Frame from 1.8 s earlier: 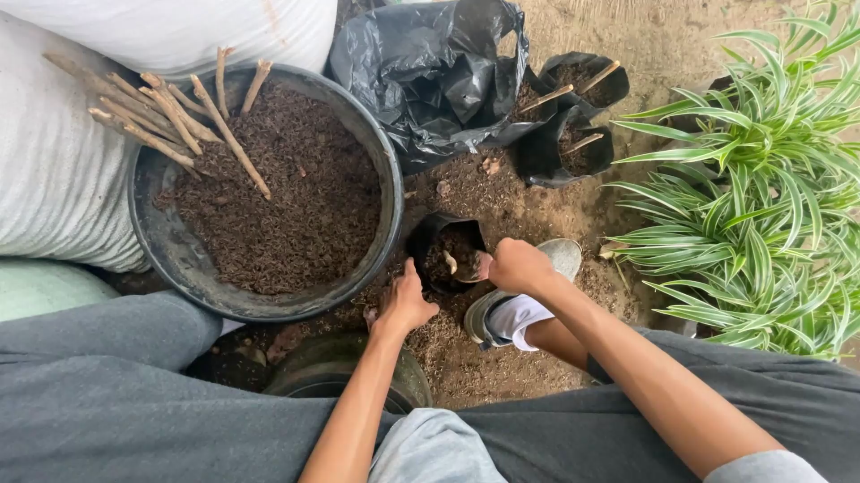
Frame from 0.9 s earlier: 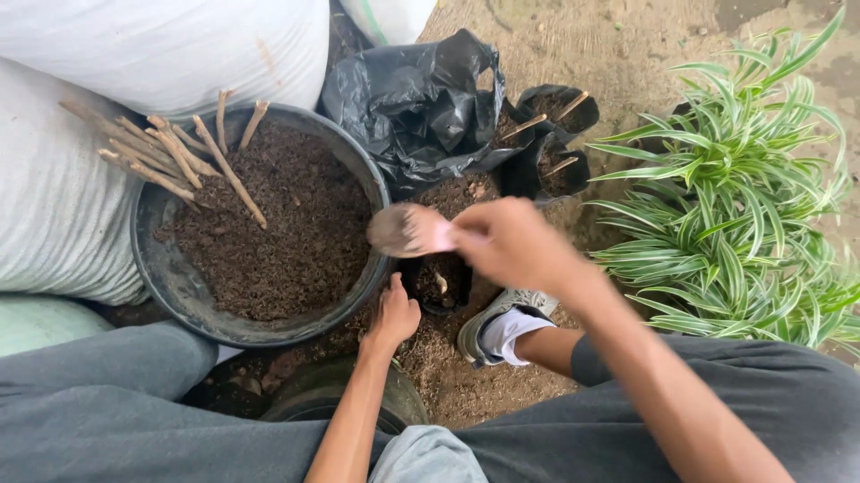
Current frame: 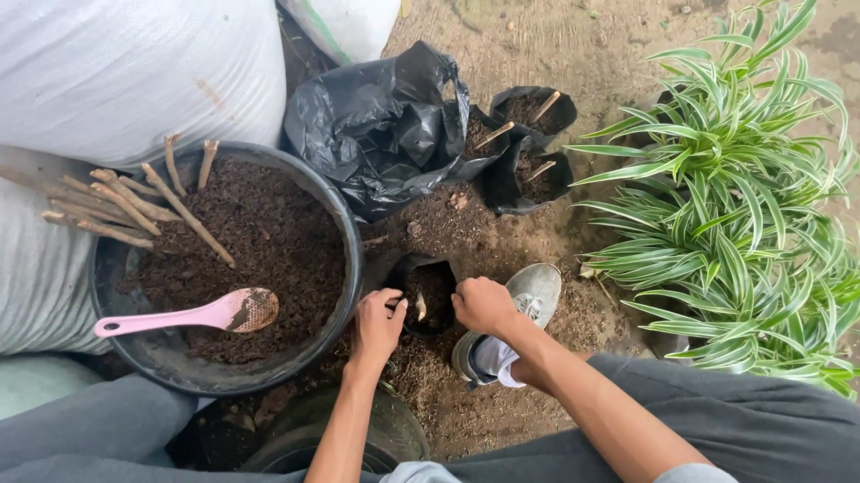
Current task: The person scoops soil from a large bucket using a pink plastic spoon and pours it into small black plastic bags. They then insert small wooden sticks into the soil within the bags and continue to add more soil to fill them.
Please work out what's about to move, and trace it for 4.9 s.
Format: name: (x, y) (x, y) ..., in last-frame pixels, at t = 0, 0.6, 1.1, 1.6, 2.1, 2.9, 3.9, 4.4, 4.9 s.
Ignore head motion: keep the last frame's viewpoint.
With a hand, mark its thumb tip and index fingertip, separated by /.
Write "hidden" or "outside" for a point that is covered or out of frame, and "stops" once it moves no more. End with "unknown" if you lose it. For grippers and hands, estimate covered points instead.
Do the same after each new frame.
small black bag with soil and a stick: (425, 295) (459, 237) (481, 221) (454, 219) stops
small black plastic bag: hidden hidden hidden hidden hidden (65, 37) (78, 169) (102, 154) (130, 134)
left hand: (403, 302)/(400, 296) (424, 258)/(423, 254) (453, 238)/(455, 237) (442, 229)/(439, 218) (417, 203)/(394, 176) (70, 170)/(82, 119) (50, 282)/outside outside outside
right hand: (454, 300)/(469, 310) (486, 234)/(497, 245) (523, 215)/(527, 224) (433, 140)/(428, 111) (425, 142)/(432, 140) (151, 118)/(179, 108) (82, 90)/(128, 119) (167, 41)/(208, 77) (192, 7)/(233, 48)

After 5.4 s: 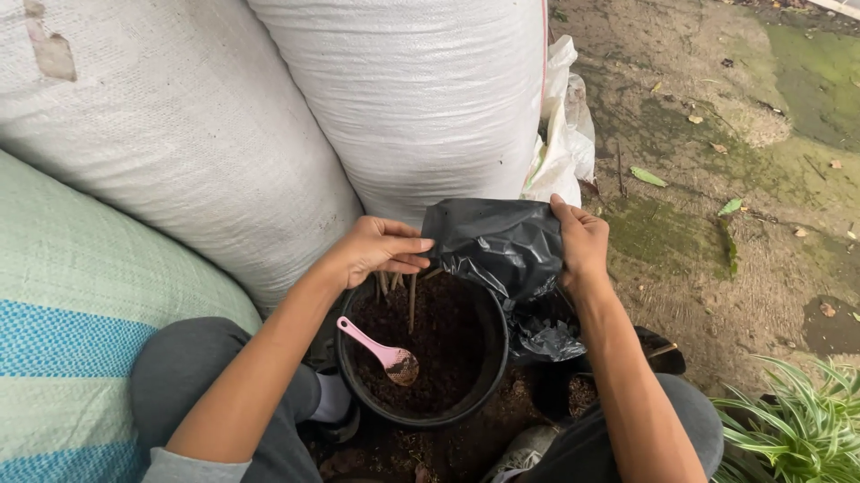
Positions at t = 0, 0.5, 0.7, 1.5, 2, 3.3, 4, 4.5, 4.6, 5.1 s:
pink plastic spoon: (382, 353) (382, 353) (382, 353) (382, 353) (382, 353) (414, 312) (407, 352) (415, 326) (404, 310) (389, 310)
small black plastic bag: (494, 246) (447, 249) (448, 259) (437, 254) (379, 261) (379, 260) (388, 274) (383, 258) (386, 251) (389, 253)
left hand: (425, 247)/(421, 240) (434, 324)/(427, 210) (439, 292)/(433, 205) (404, 269)/(408, 236) (346, 276)/(347, 227) (342, 276)/(350, 226) (356, 289)/(365, 237) (348, 271)/(357, 227) (349, 267)/(355, 220) (344, 263)/(362, 211)
right hand: (556, 198)/(550, 218) (478, 219)/(473, 239) (473, 214)/(464, 241) (472, 225)/(472, 254) (379, 327)/(391, 305) (425, 318)/(422, 316) (419, 353)/(436, 363) (421, 326)/(439, 336) (410, 314)/(432, 325) (407, 318)/(400, 308)

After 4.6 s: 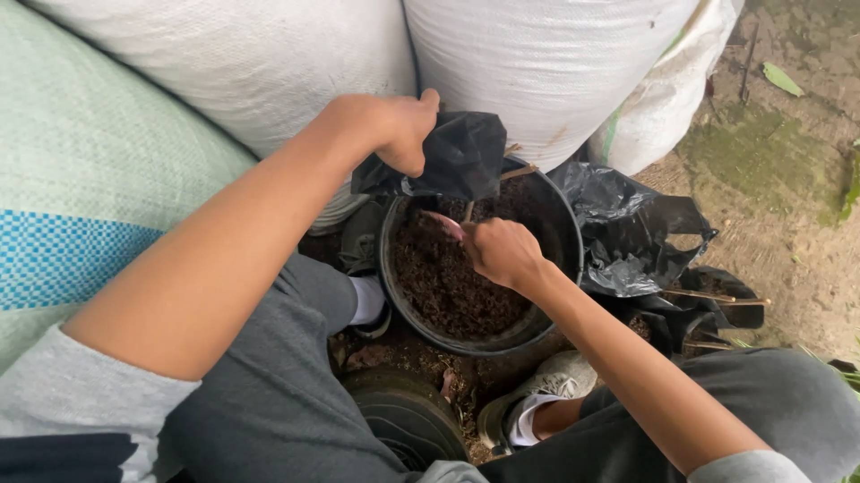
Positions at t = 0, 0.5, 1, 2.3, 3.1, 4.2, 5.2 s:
pink plastic spoon: (451, 228) (431, 224) (462, 288) (477, 304) (545, 292) (593, 213) (573, 263)
small black plastic bag: (457, 156) (462, 159) (464, 203) (446, 252) (437, 234) (524, 207) (525, 277)
left hand: (409, 170)/(419, 104) (403, 164)/(432, 91) (414, 207)/(435, 149) (381, 234)/(426, 202) (374, 209)/(410, 187) (503, 241)/(469, 158) (329, 284)/(328, 264)
right hand: (465, 237)/(487, 253) (458, 239)/(451, 227) (484, 303)/(488, 300) (479, 302)/(495, 322) (555, 280)/(581, 309) (603, 212)/(607, 166) (569, 256)/(583, 265)

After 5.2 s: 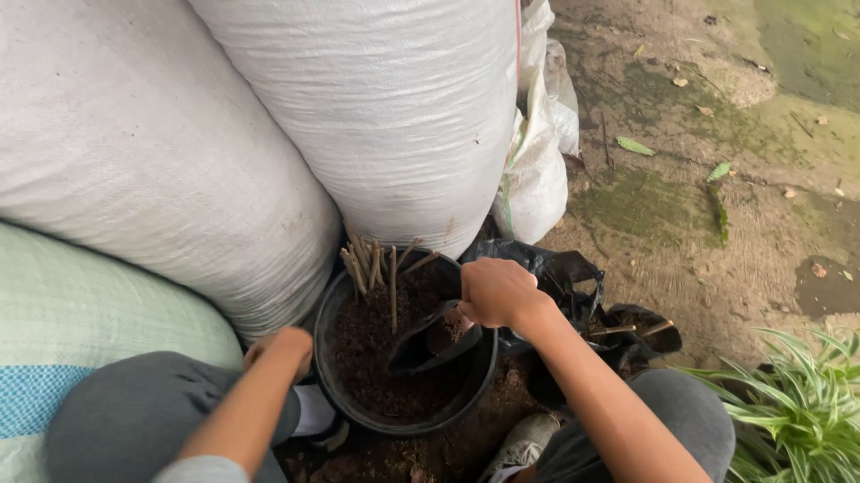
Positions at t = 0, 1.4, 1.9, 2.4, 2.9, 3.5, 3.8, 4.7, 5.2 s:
pink plastic spoon: (461, 319) (428, 313) (481, 287) (461, 289) (465, 299) (460, 325) (456, 319) (443, 357) (443, 322)
small black plastic bag: (433, 342) (407, 336) (349, 360) (366, 342) (362, 349) (360, 352) (362, 346) (351, 349) (370, 346)
left hand: (285, 396)/(284, 377) (375, 333)/(364, 333) (328, 303)/(330, 304) (328, 296)/(335, 302) (329, 298)/(336, 306) (334, 290)/(342, 297) (332, 289)/(338, 296) (323, 293)/(329, 297) (362, 295)/(367, 295)
right hand: (464, 314)/(478, 319) (433, 303)/(446, 304) (497, 293)/(493, 290) (479, 316)/(468, 294) (489, 329)/(469, 302) (493, 355)/(463, 323) (460, 333)/(458, 319) (454, 371)/(466, 372) (457, 338)/(460, 332)

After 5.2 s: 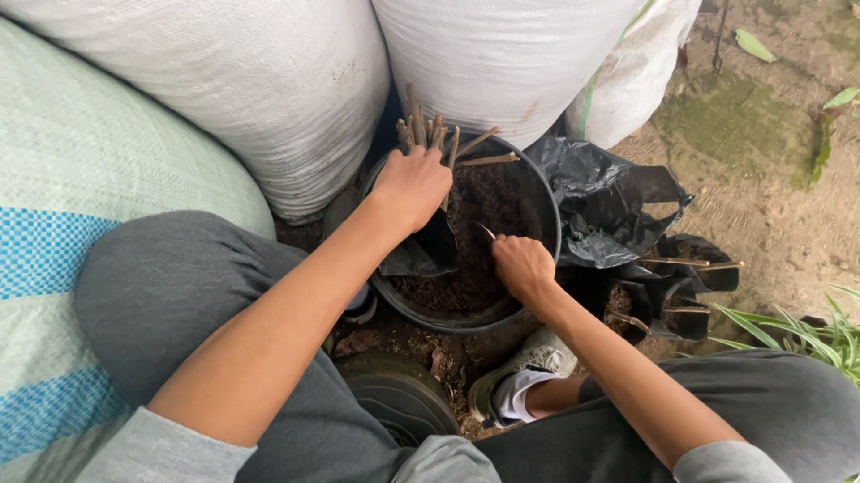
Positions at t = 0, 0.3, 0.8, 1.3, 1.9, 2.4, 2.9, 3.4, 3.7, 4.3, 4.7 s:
pink plastic spoon: (490, 235) (495, 263) (488, 279) (482, 278) (543, 266) (470, 226) (563, 221) (589, 257) stops
small black plastic bag: (423, 246) (419, 241) (415, 239) (426, 242) (446, 253) (447, 244) (432, 230) (424, 248) (435, 252) (592, 376) (525, 367)
left hand: (423, 188)/(427, 189) (407, 198)/(410, 202) (397, 194)/(401, 204) (403, 218)/(410, 206) (436, 226)/(454, 210) (441, 226)/(447, 213) (386, 230)/(397, 222) (414, 205)/(408, 205) (421, 197)/(420, 200) (605, 370)/(598, 345) (537, 365)/(527, 338)
right hand: (507, 254)/(510, 248) (498, 267)/(519, 280) (490, 287)/(498, 297) (477, 275)/(484, 289) (559, 260)/(577, 294) (497, 245)/(479, 226) (584, 234)/(580, 216) (459, 245)/(480, 267) (487, 254)/(503, 271) (709, 366)/(707, 388) (651, 340)/(653, 334)

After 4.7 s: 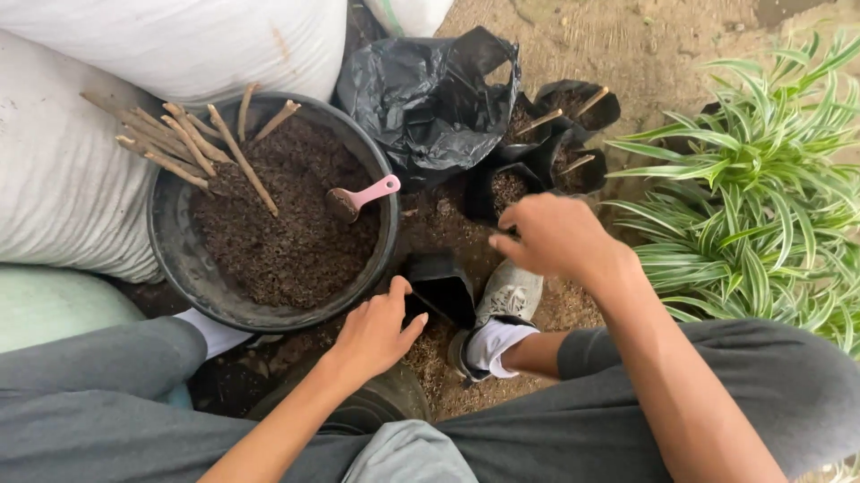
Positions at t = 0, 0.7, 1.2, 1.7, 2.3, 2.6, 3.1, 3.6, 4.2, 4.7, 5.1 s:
pink plastic spoon: (363, 197) (337, 221) (280, 233) (283, 298) (251, 306) (299, 257) (412, 259) (481, 278) (458, 286) (447, 259) (318, 252)
small black plastic bag: (441, 287) (441, 287) (441, 287) (441, 287) (441, 287) (441, 287) (429, 296) (432, 275) (431, 286) (428, 300) (418, 288)
left hand: (416, 318)/(401, 293) (197, 300)/(151, 303) (164, 321)/(145, 309) (156, 325)/(142, 311) (132, 344)/(136, 312) (357, 355)/(370, 344) (417, 304)/(407, 337) (412, 298)/(419, 318) (406, 296)/(414, 319) (400, 284)/(383, 287) (399, 292)/(377, 259)
right hand: (499, 240)/(508, 228) (356, 219)/(361, 212) (324, 223)/(339, 217) (309, 293)/(337, 292) (282, 289)/(310, 311) (334, 253)/(353, 268) (441, 263)/(430, 278) (503, 281)/(534, 302) (470, 295)/(479, 302) (472, 266)/(493, 276) (444, 213)/(456, 206)

